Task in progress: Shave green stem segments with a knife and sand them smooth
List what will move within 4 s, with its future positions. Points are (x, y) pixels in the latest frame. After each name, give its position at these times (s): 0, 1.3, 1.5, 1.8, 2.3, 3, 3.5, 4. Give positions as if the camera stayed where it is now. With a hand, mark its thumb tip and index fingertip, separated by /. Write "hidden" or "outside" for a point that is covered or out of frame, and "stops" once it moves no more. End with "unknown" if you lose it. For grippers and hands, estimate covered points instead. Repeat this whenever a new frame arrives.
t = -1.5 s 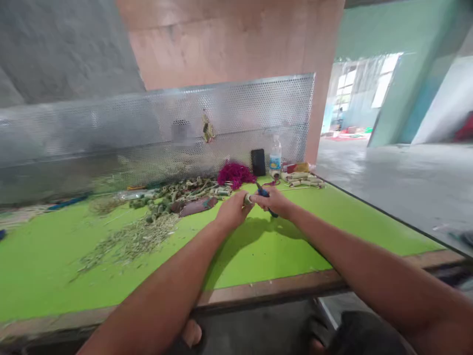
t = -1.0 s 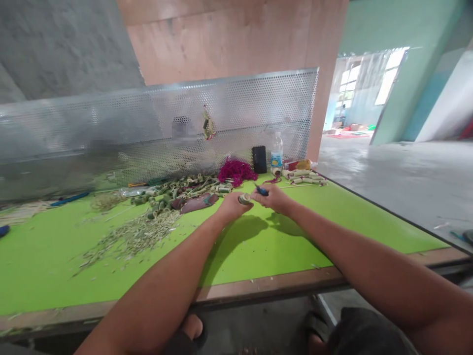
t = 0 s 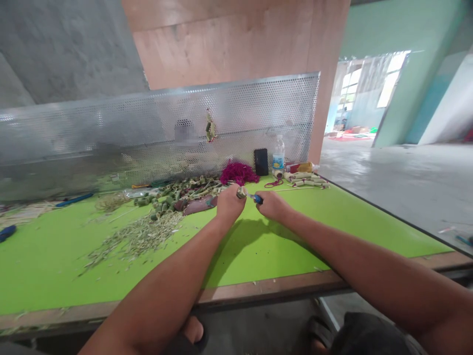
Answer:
blue and black utility knife: (258, 199) (264, 197) (264, 197) (276, 184) (271, 204) (269, 208) (262, 195) (254, 200)
short green stem segment: (240, 194) (245, 200) (246, 202) (266, 224) (241, 197) stops
left hand: (240, 191)/(239, 196) (251, 210)/(246, 207) (254, 215)/(246, 212) (276, 245)/(266, 237) (257, 204)/(250, 204) (254, 215)/(253, 209) (247, 207)/(241, 205) (241, 201)/(240, 202)
right hand: (259, 204)/(256, 205) (266, 200)/(265, 199) (266, 198)/(264, 198) (271, 189)/(270, 186) (264, 191)/(257, 194) (264, 197)/(256, 203) (255, 201)/(253, 195) (255, 204)/(249, 200)

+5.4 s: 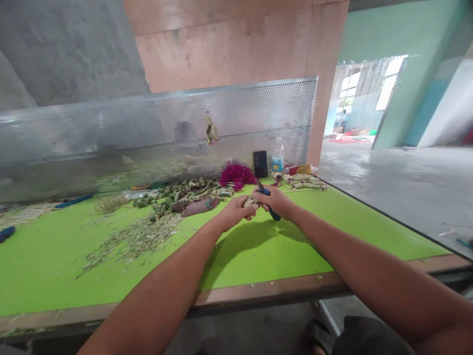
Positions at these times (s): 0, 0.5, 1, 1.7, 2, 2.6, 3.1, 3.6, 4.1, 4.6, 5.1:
blue and black utility knife: (267, 197) (268, 195) (270, 202) (263, 213) (264, 215) (269, 220) (268, 219) stops
short green stem segment: (250, 203) (249, 200) (242, 214) (246, 220) stops
left hand: (259, 207)/(256, 208) (253, 197)/(250, 197) (248, 209)/(247, 212) (245, 220)/(252, 212) (245, 220)/(255, 213) (250, 216)/(253, 217) (253, 216)/(246, 218) stops
right hand: (252, 194)/(255, 199) (253, 194)/(256, 199) (260, 209)/(265, 210) (259, 217)/(257, 218) (260, 217)/(262, 218) (255, 223)/(259, 221) (253, 224)/(259, 222) (254, 222)/(261, 221) (254, 221)/(260, 220) (253, 223)/(256, 220) (251, 223)/(255, 220)

